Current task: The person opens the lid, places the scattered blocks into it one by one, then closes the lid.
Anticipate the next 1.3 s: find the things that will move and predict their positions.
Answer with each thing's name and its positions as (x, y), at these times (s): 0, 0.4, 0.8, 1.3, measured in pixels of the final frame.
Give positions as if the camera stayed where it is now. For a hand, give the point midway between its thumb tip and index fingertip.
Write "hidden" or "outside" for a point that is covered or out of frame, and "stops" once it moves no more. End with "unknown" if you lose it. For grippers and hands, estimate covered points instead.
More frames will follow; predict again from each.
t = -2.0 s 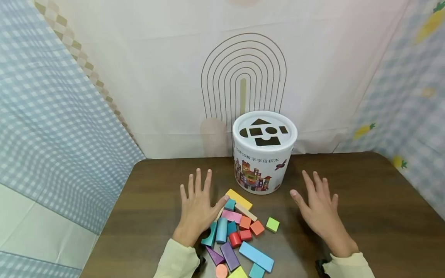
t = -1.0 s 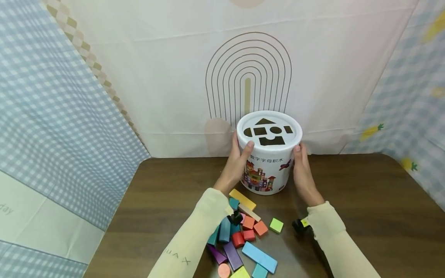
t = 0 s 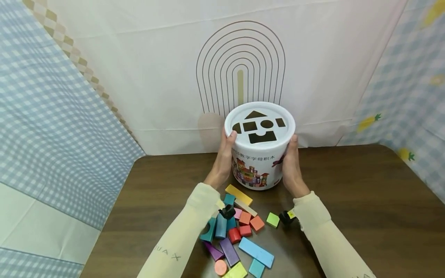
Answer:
white toy block bucket: (259, 151) (245, 153) (219, 157) (186, 170)
white shape-sorter lid: (259, 126) (244, 127) (215, 132) (180, 148)
left hand: (234, 126) (213, 133) (182, 142) (142, 164)
right hand: (292, 132) (280, 131) (255, 131) (222, 142)

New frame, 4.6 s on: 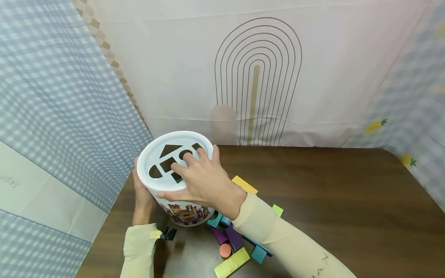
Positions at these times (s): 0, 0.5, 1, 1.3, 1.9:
white shape-sorter lid: (175, 160) (175, 156) (184, 154) (197, 158) (251, 132)
right hand: (171, 180) (169, 173) (188, 178) (204, 183) (261, 131)

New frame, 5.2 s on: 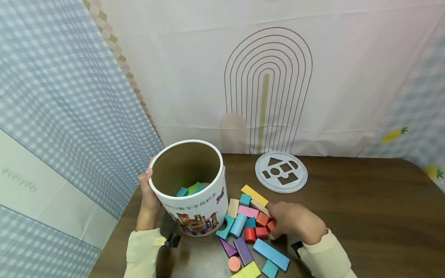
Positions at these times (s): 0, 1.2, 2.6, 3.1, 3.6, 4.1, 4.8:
orange cube block: (272, 225) (261, 179) hidden hidden hidden hidden hidden
right hand: (273, 228) (257, 179) (199, 197) (202, 196) (185, 200) (182, 171) (246, 183)

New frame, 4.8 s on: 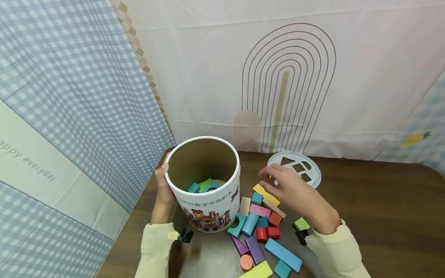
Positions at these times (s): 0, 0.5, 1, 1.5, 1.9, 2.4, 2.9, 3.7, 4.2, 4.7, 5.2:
long natural wood block: (274, 208) (274, 208) (271, 202) (261, 197) (240, 185) (184, 168) (178, 170) hidden hidden hidden hidden
right hand: (261, 182) (266, 199) (270, 200) unknown

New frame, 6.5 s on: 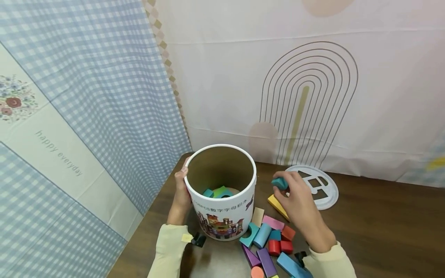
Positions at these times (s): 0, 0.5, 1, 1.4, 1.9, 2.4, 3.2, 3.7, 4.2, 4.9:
teal cube block: (280, 184) (262, 162) (213, 172) (219, 190) hidden hidden hidden hidden hidden hidden
right hand: (275, 184) (255, 163) (208, 175) (219, 197) (220, 202) (205, 181) (266, 183) (301, 211) (307, 224) (314, 213)

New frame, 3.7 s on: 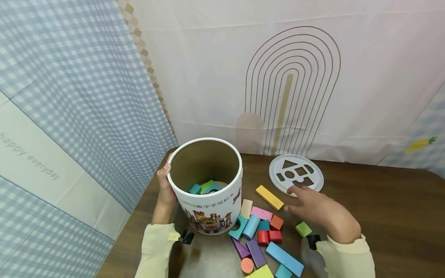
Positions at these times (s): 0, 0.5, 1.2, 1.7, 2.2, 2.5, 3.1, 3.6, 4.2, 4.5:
lime green cube block: (303, 229) (303, 229) (303, 229) (303, 229) (303, 229) (298, 233) (294, 221) (277, 181) (204, 161) (203, 173)
right hand: (288, 202) (294, 214) (301, 202) (297, 202) (293, 219) (287, 223) (288, 215) (276, 183) (207, 165) (200, 178)

